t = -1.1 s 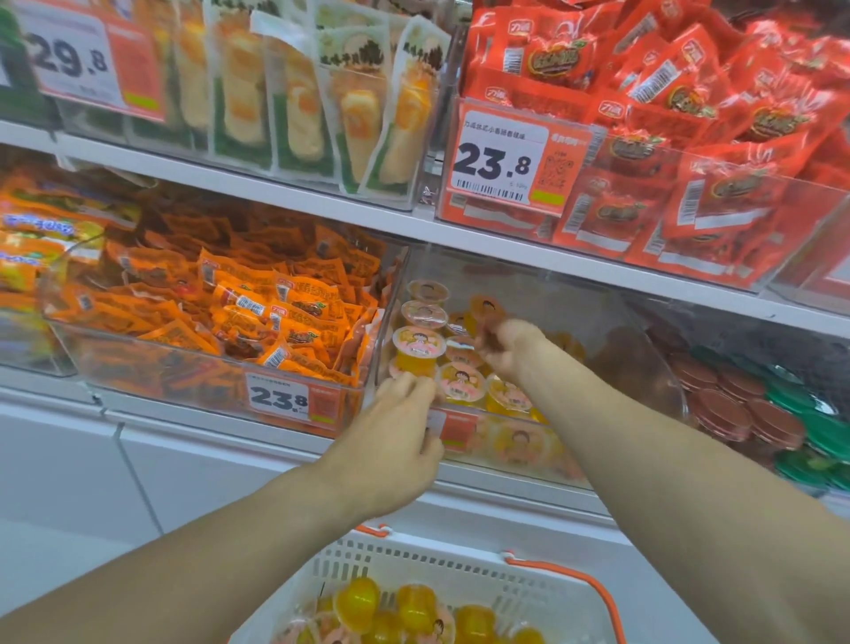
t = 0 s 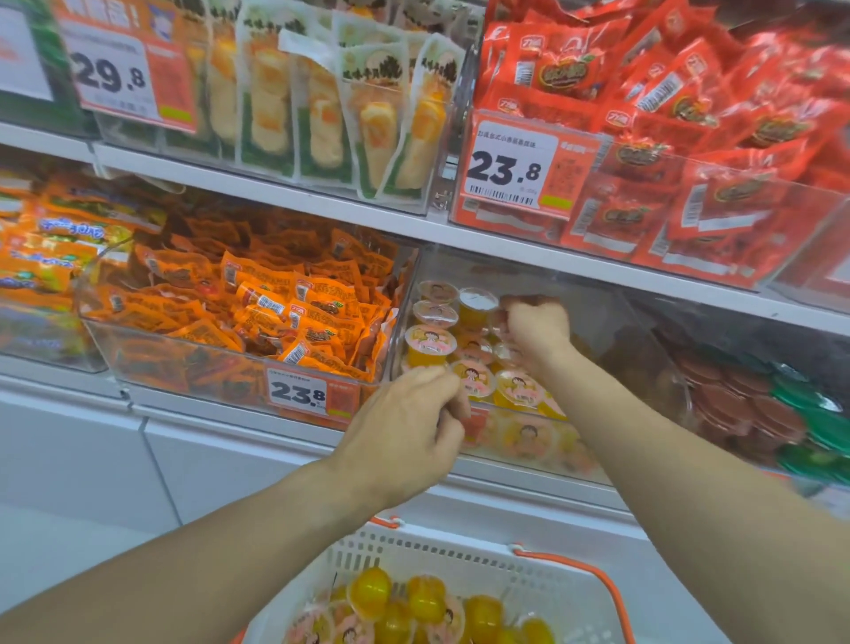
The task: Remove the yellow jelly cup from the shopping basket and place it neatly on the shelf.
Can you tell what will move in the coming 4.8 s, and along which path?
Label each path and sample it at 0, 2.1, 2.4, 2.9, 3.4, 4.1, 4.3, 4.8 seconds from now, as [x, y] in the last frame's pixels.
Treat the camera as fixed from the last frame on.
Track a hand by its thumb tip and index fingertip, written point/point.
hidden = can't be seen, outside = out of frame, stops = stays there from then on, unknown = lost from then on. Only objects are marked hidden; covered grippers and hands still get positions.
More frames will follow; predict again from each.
yellow jelly cup: hidden [416, 598] [449, 548] [499, 346] [477, 331] stops
yellow jelly cup: hidden outside [410, 596] [415, 453] [421, 445] [434, 441] [451, 431] [466, 385]
left hand: [449, 412]/[461, 416] [429, 615]/[419, 621] [449, 545]/[463, 567] [443, 404]/[452, 426] [433, 387]/[435, 410] [444, 382]/[449, 408] [462, 366]/[461, 406] [454, 376]/[446, 380]
right hand: [503, 304]/[500, 313] [422, 593]/[416, 601] [459, 557]/[466, 544] [512, 359]/[509, 357] [478, 338]/[477, 342] [491, 315]/[491, 329] [454, 417]/[457, 399] [480, 407]/[489, 403]

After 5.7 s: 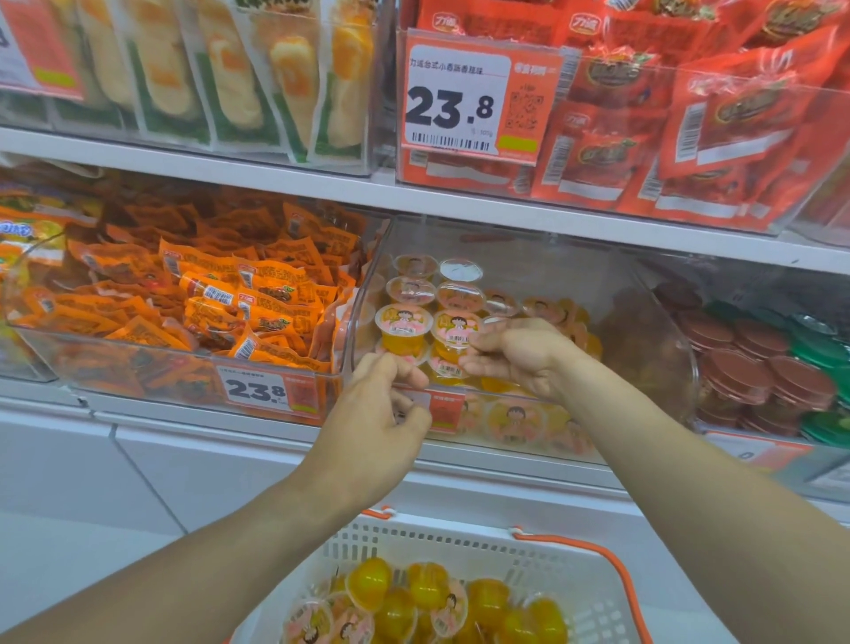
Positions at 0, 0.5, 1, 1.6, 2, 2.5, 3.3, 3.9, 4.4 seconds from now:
yellow jelly cup: hidden hidden [448, 613] [448, 613] [444, 626] [469, 578] [516, 348] [504, 289] [507, 286]
yellow jelly cup: hidden hidden hidden [375, 575] [363, 581] [392, 622] [464, 442] [433, 409] [443, 412]
left hand: [417, 399]/[429, 388] [419, 414]/[438, 414] [378, 596]/[360, 545] [393, 576]/[367, 552] [358, 555]/[387, 570] [433, 561]/[446, 608] [475, 377]/[498, 396] [426, 354]/[454, 367] [432, 356]/[466, 361]
right hand: [468, 346]/[471, 344] [496, 304]/[497, 319] [482, 641]/[475, 621] [450, 602]/[467, 595] [477, 628]/[472, 626] [496, 546]/[457, 536] [534, 356]/[526, 359] [504, 296]/[498, 301] [520, 286]/[522, 305]

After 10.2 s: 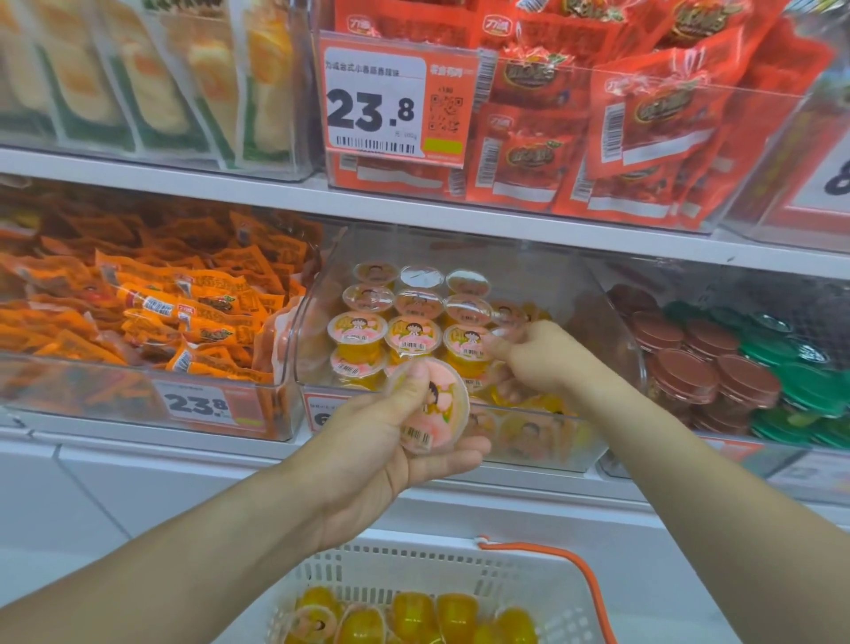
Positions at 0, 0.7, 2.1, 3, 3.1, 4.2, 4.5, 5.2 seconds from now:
yellow jelly cup: [429, 405] [418, 348] [514, 300] stops
yellow jelly cup: hidden hidden hidden hidden hidden hidden [474, 490] [504, 338]
yellow jelly cup: hidden hidden hidden hidden hidden hidden [381, 564] [461, 462]
left hand: [433, 367]/[455, 381] [410, 335]/[388, 339] [420, 438]/[433, 424] [323, 624]/[331, 584] [310, 611]/[320, 592] unknown
right hand: [483, 337]/[491, 366] [415, 376]/[427, 349] [530, 299]/[519, 307] outside outside unknown

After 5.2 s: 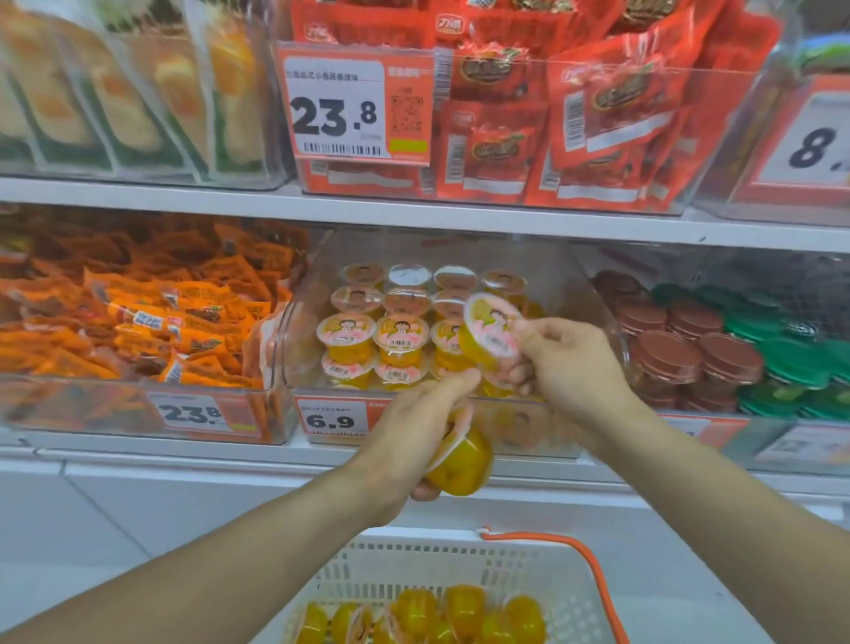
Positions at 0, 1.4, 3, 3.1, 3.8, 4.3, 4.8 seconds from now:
yellow jelly cup: [490, 331] [499, 315] stops
yellow jelly cup: [458, 455] [490, 404] [511, 354] stops
left hand: [480, 370]/[478, 412] [480, 358]/[486, 379] [433, 406]/[440, 399] [438, 444]/[448, 449] unknown
right hand: [516, 326]/[506, 342] [481, 289]/[491, 323] [524, 311]/[538, 315] [483, 319]/[488, 324] unknown

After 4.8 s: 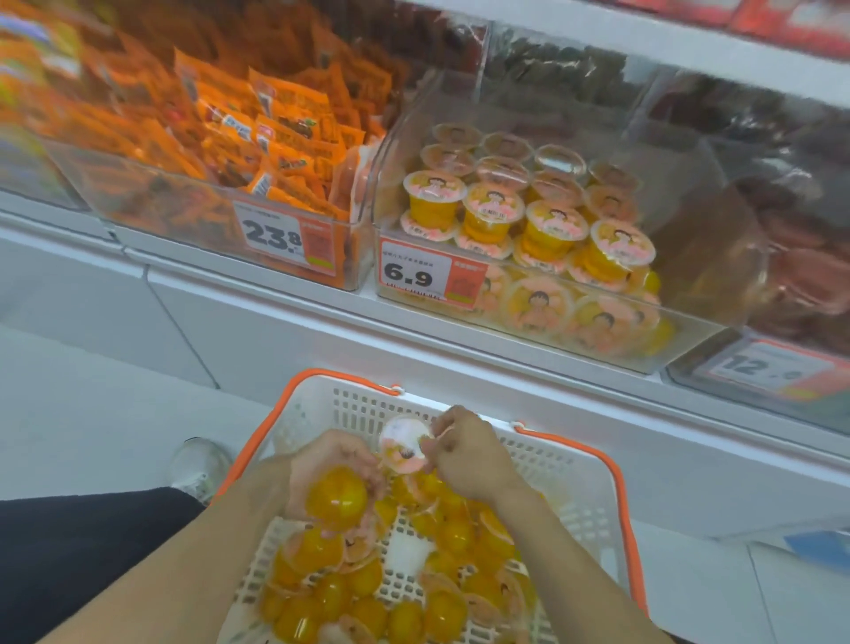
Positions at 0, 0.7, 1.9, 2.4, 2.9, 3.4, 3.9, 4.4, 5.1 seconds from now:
yellow jelly cup: [405, 446] [556, 302] [662, 175] [651, 173] [652, 175] [656, 161] stops
yellow jelly cup: [337, 497] [523, 379] [512, 202] [515, 206] [509, 200] [546, 212] [586, 205] [601, 199] [663, 195]
left hand: [386, 470]/[376, 497] [546, 292]/[573, 313] [484, 139]/[501, 176] [495, 161]/[497, 170] [503, 156]/[485, 166] [553, 174]/[534, 181] [588, 156]/[600, 179] [629, 192]/[582, 183] [539, 241]/[516, 234]
right hand: [423, 438]/[433, 433] [590, 326]/[596, 306] [669, 178]/[672, 177] [674, 163]/[677, 154] [667, 175]/[683, 167] [637, 165]/[627, 164] [603, 211]/[616, 196] [620, 205]/[614, 232] [709, 156]/[703, 143]

